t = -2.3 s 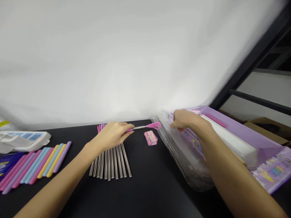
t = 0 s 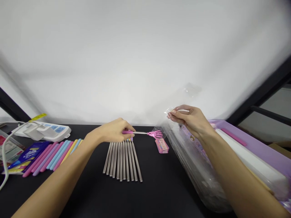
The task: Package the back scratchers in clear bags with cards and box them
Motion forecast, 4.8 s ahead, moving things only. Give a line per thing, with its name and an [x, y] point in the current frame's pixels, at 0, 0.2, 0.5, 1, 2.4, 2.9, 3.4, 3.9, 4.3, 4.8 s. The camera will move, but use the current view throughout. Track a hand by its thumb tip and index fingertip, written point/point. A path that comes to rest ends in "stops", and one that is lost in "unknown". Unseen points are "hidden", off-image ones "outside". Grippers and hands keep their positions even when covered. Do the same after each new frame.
pink back scratcher: [140, 133] [141, 131] [142, 129] [143, 124] [162, 116] [166, 112] [167, 116] [157, 126] stops
clear plastic bag: [175, 109] [175, 109] [177, 108] [178, 112] [172, 112] [171, 109] [173, 110] [161, 117] stops
left hand: [130, 136]/[129, 141] [133, 135]/[132, 138] [135, 133]/[133, 136] [136, 129]/[134, 130] [142, 131]/[146, 125] [146, 133]/[142, 131] [148, 141]/[147, 140] [153, 143]/[153, 143] [150, 143]/[150, 143] [150, 147]/[151, 145]
right hand: [171, 111]/[175, 111] [171, 111]/[175, 111] [171, 110]/[176, 110] [172, 108]/[176, 110] [163, 112]/[163, 115] [160, 114]/[159, 114] [166, 107]/[163, 112] [153, 120]/[153, 127] [152, 119]/[154, 127] [151, 118]/[152, 126]

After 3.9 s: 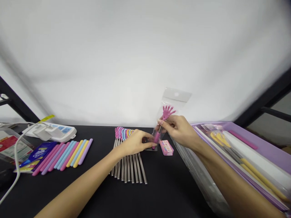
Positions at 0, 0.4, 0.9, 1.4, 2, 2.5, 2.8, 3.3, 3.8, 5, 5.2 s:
pink back scratcher: [161, 127] [161, 127] [162, 127] [173, 120] [169, 123] [168, 123] [166, 145] [156, 167] [155, 176] [154, 181] [155, 180]
clear plastic bag: [165, 119] [164, 119] [165, 119] [176, 118] [171, 120] [171, 119] [164, 149] [155, 169] [154, 173] [153, 176] [153, 176]
pink label card: [166, 147] [166, 147] [166, 147] [166, 147] [166, 147] [166, 147] [166, 147] [166, 147] [166, 147] [157, 127] [157, 126]
left hand: [158, 145]/[158, 144] [154, 145]/[154, 145] [154, 148]/[155, 147] [154, 148]/[157, 139] [161, 140]/[154, 129] [157, 135]/[154, 129] [153, 125]/[153, 117] [150, 132]/[147, 116] [152, 143]/[152, 122] [157, 148]/[156, 119] [157, 146]/[152, 117]
right hand: [158, 121]/[158, 129] [156, 120]/[158, 129] [155, 120]/[157, 127] [175, 109]/[174, 114] [170, 110]/[166, 114] [167, 118]/[169, 116] [161, 140]/[161, 137] [157, 145]/[160, 149] [169, 155]/[163, 142] [160, 126]/[160, 124] [160, 127]/[160, 121]

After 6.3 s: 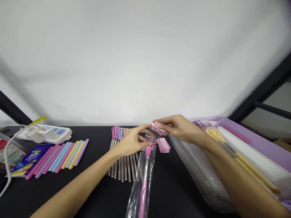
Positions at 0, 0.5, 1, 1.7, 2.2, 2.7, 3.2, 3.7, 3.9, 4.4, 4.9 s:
pink back scratcher: [145, 179] [148, 177] [153, 169] [257, 135] [270, 154] [245, 149] [211, 143] stops
clear plastic bag: [143, 176] [146, 175] [151, 169] [257, 134] [271, 151] [243, 146] [206, 139] stops
pink label card: [159, 128] [153, 132] [151, 128] [198, 104] [205, 119] stops
purple back scratcher: [138, 156] [138, 156] [138, 156] [138, 156] [138, 156] [138, 156] [138, 156] [138, 160] [136, 156] [128, 148] [135, 119]
purple handle grip: [82, 153] [82, 153] [82, 153] [82, 153] [82, 153] [82, 153] [82, 153] [82, 153] [82, 153] [88, 154] [95, 147]
left hand: [154, 143]/[155, 126] [154, 140]/[154, 129] [153, 137]/[152, 135] [201, 130]/[200, 129] [208, 140]/[212, 139] [164, 133]/[166, 136] [120, 136]/[122, 138] [100, 139]/[106, 133] [88, 143]/[97, 134] [91, 147]/[99, 136] [100, 142]/[105, 131]
right hand: [157, 127]/[151, 126] [156, 129]/[156, 129] [153, 129]/[154, 127] [220, 131]/[222, 123] [227, 139]/[229, 142] [188, 136]/[187, 135] [139, 145]/[139, 142] [136, 150]/[137, 143] [135, 147]/[136, 139] [128, 140]/[130, 131] [135, 116]/[136, 119]

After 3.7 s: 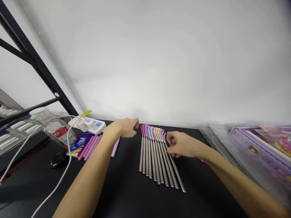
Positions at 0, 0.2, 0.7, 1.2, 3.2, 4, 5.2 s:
purple back scratcher: [174, 163] [173, 159] [166, 149] [177, 118] [182, 120] [176, 129] [158, 115]
purple handle grip: [116, 147] [116, 147] [122, 147] [127, 141] [152, 120] [154, 129] [107, 108]
left hand: [132, 134]/[137, 129] [121, 137]/[128, 130] [124, 141]/[129, 131] [131, 137]/[134, 127] [160, 123]/[158, 123] [168, 134]/[164, 140] [141, 113]/[141, 112]
right hand: [169, 151]/[170, 144] [169, 148]/[170, 140] [163, 140]/[164, 130] [174, 116]/[173, 118] [193, 125]/[189, 121] [190, 131]/[191, 141] [201, 122]/[204, 130]

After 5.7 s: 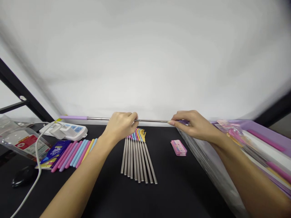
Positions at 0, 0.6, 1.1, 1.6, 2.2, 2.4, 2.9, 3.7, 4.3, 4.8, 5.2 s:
purple back scratcher: [127, 120] [112, 116] [98, 118] [116, 115] [118, 123] [118, 123] [128, 122] [145, 125] [149, 129] [149, 122] [140, 122]
purple handle grip: [74, 117] [37, 113] [25, 115] [46, 112] [70, 121] [70, 122] [92, 119] [119, 123] [129, 130] [127, 121] [105, 118]
left hand: [134, 119]/[134, 120] [133, 116]/[132, 117] [139, 118]/[137, 122] [128, 111]/[126, 114] [138, 120]/[136, 123] [142, 120]/[138, 123] [138, 120]/[137, 122] [132, 122]/[132, 123] [146, 130]/[146, 131] [138, 121]/[141, 119] [135, 121]/[136, 118]
right hand: [170, 122]/[175, 129] [175, 123]/[184, 126] [168, 127]/[177, 126] [176, 121]/[190, 124] [166, 126]/[178, 127] [164, 125]/[176, 127] [167, 126]/[178, 129] [172, 127]/[177, 129] [163, 130]/[165, 134] [164, 125]/[171, 129] [166, 124]/[174, 130]

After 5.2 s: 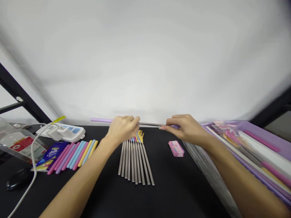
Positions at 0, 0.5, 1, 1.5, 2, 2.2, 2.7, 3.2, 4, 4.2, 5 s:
purple back scratcher: [137, 124] [121, 118] [120, 118] [134, 126] [140, 128] [142, 129] [137, 127] [125, 120] [150, 121] [151, 128] [161, 132]
purple handle grip: [103, 120] [67, 113] [67, 113] [104, 125] [114, 128] [118, 130] [116, 125] [77, 117] [122, 118] [139, 128] [147, 133]
left hand: [132, 122]/[134, 119] [129, 117]/[128, 119] [130, 118]/[128, 119] [139, 125]/[137, 126] [131, 127]/[129, 128] [136, 129]/[134, 131] [140, 126]/[139, 127] [125, 117]/[125, 119] [121, 119]/[121, 119] [137, 128]/[136, 129] [153, 134]/[150, 134]
right hand: [163, 126]/[171, 131] [166, 124]/[177, 131] [165, 127]/[178, 130] [163, 131]/[172, 132] [165, 129]/[174, 131] [162, 130]/[169, 133] [157, 130]/[164, 134] [169, 126]/[182, 129] [176, 127]/[185, 129] [168, 131]/[172, 134] [198, 140]/[209, 143]

